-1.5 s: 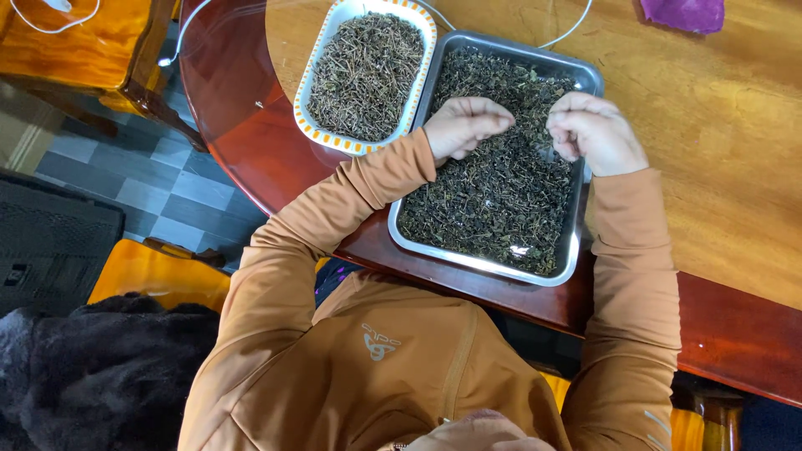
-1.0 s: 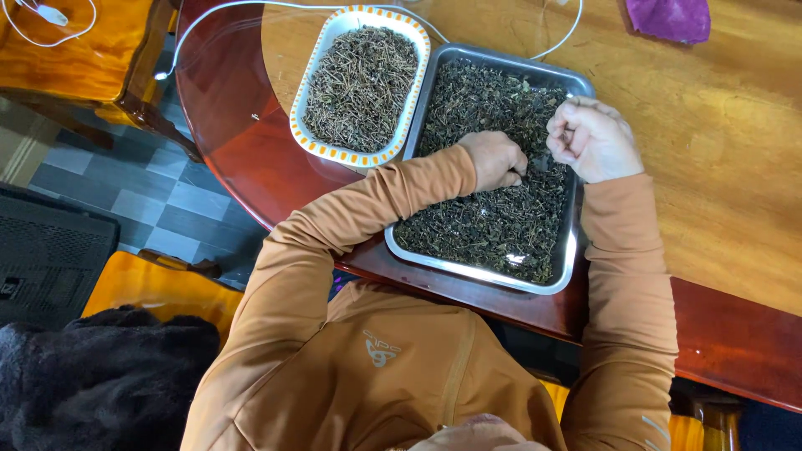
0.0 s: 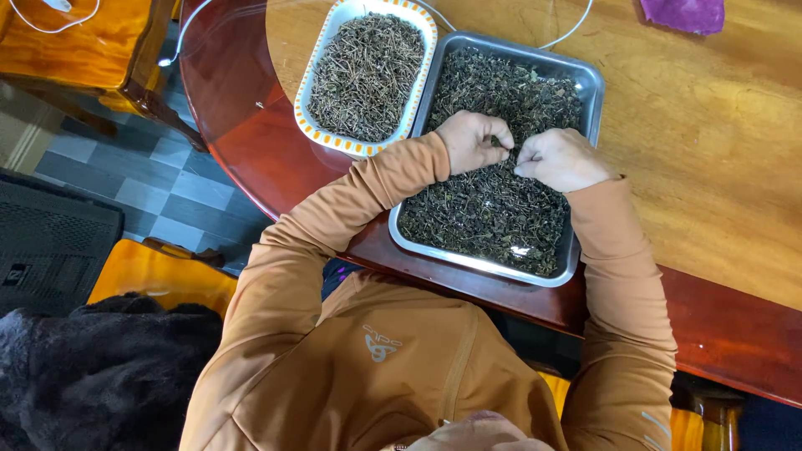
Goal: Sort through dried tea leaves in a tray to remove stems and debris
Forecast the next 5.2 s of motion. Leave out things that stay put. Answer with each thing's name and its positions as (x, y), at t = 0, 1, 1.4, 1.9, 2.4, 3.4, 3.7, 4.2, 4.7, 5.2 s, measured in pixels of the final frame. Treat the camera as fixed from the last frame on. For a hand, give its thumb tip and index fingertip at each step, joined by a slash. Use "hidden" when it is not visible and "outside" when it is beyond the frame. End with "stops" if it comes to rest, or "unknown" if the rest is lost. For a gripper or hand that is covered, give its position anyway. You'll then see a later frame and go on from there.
left hand: (507, 152)/(513, 145) (508, 111)/(508, 111) (504, 115)/(502, 115) (477, 153)/(479, 152) (472, 146)/(473, 140) (477, 97)/(480, 94) (485, 104)/(481, 98) (494, 103)/(486, 109) (513, 148)/(514, 134) (495, 111)/(496, 110)
right hand: (518, 168)/(519, 164) (522, 130)/(523, 135) (535, 145)/(534, 138) (532, 154)/(541, 142) (538, 132)/(534, 133) (530, 138)/(538, 152) (535, 162)/(536, 157) (530, 164)/(531, 161) (512, 150)/(514, 147) (503, 155)/(504, 148)

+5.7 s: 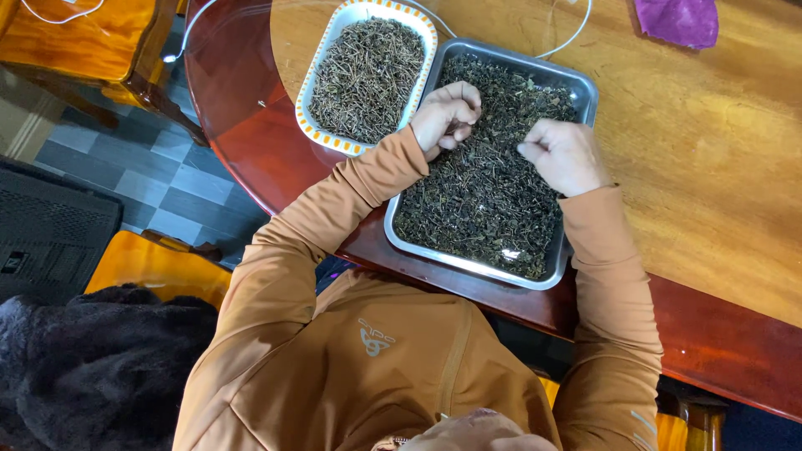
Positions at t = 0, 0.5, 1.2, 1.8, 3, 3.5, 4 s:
left hand: (475, 115)/(477, 104) (470, 135)/(469, 133) (468, 144)/(471, 144) (484, 161)/(477, 154) (482, 151)/(485, 148) (489, 156)/(493, 151) (496, 159)/(505, 152)
right hand: (522, 145)/(525, 145) (503, 150)/(498, 140) (503, 134)/(500, 133) (513, 137)/(519, 134) (504, 173)/(495, 166) (544, 134)/(539, 129) (532, 137)/(536, 139)

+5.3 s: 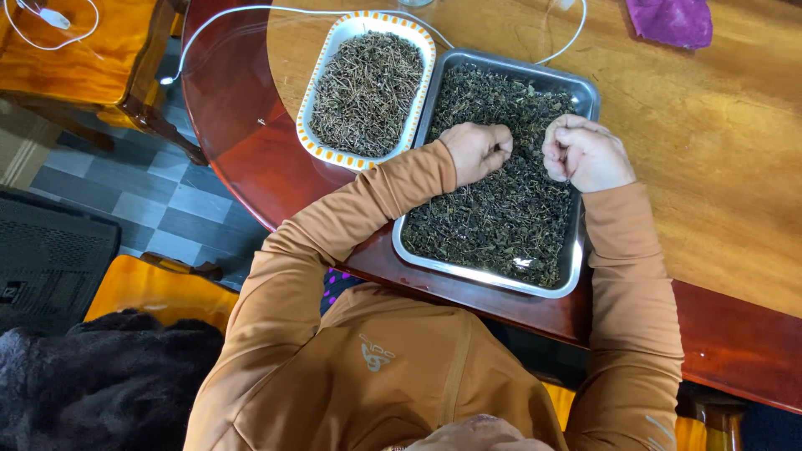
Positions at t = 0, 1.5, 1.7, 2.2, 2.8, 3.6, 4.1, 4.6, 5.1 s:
left hand: (504, 155)/(506, 154) (499, 159)/(494, 162) (496, 161)/(492, 162) (492, 156)/(489, 156) (496, 162)/(489, 163) (498, 144)/(500, 139) (494, 132)/(493, 140) (481, 127)/(480, 137) (475, 137)/(482, 144)
right hand: (554, 133)/(548, 137) (551, 188)/(550, 179) (548, 183)/(547, 180) (544, 163)/(543, 154) (513, 160)/(513, 151) (514, 158)/(513, 151) (513, 156)/(513, 149) (486, 183)/(485, 169) (568, 155)/(572, 165)

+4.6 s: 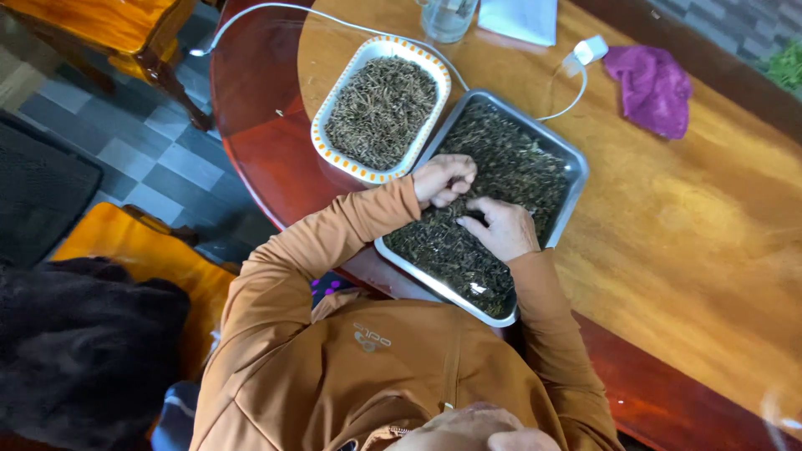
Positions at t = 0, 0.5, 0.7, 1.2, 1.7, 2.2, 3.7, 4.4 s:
left hand: (476, 169)/(473, 178) (469, 177)/(474, 184) (468, 176)/(474, 185) (464, 184)/(470, 192) (483, 180)/(489, 183) (490, 173)/(493, 161) (497, 177)/(497, 175) (501, 183)/(498, 181)
right hand: (469, 218)/(472, 206) (544, 209)/(545, 219) (609, 219)/(599, 238) (617, 227)/(611, 242) (607, 201)/(611, 219) (511, 174)/(518, 162) (545, 164)/(541, 171) (513, 195)/(515, 185)

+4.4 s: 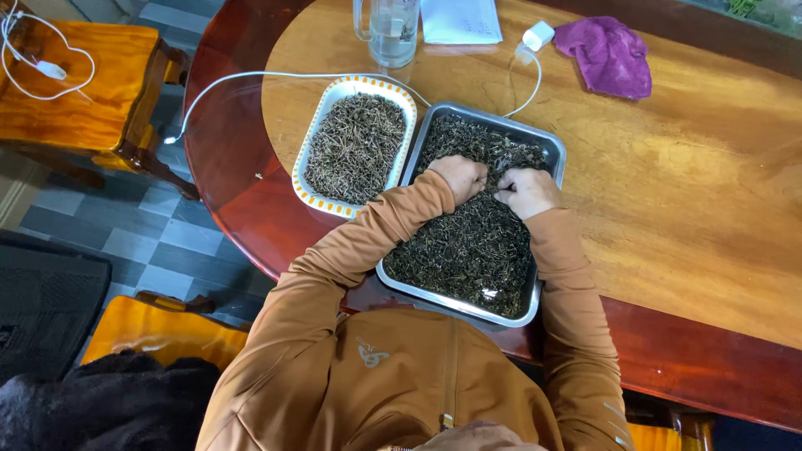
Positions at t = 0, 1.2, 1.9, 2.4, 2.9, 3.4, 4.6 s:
left hand: (483, 185)/(480, 184) (501, 179)/(501, 175) (480, 196)/(482, 194) (479, 198)/(478, 195) (471, 158)/(469, 150) (365, 95)/(363, 98) (464, 176)/(463, 166)
right hand: (498, 193)/(498, 183) (528, 191)/(524, 186) (513, 190)/(511, 186) (517, 159)/(509, 155) (520, 139)/(511, 146) (414, 56)/(377, 80) (498, 175)/(495, 168)

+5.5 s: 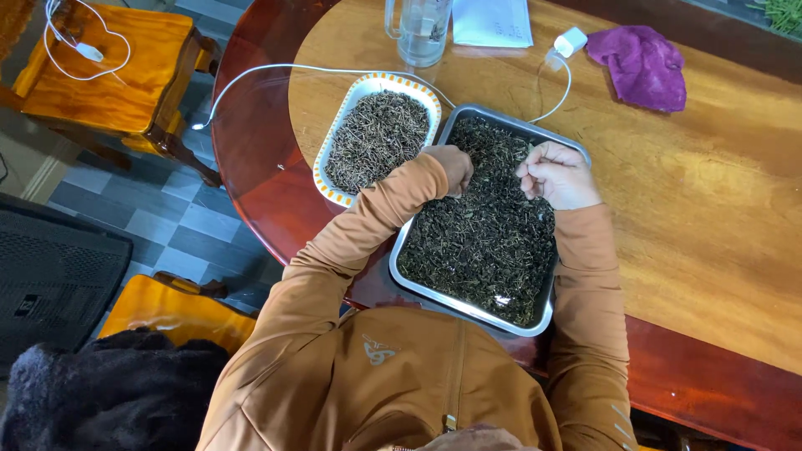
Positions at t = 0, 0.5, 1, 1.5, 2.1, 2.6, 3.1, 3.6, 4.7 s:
left hand: (462, 192)/(464, 190) (459, 183)/(453, 186) (472, 168)/(470, 163) (491, 158)/(503, 156) (502, 184)/(506, 180) (469, 238)/(476, 228) (468, 230)/(469, 222) (475, 198)/(473, 195) (484, 133)/(491, 128)
right hand: (528, 168)/(528, 161) (493, 202)/(495, 197) (533, 179)/(535, 175) (547, 177)/(541, 164) (496, 197)/(495, 188) (536, 174)/(536, 169) (515, 188)/(516, 175) (525, 180)/(523, 180) (463, 267)/(446, 258)

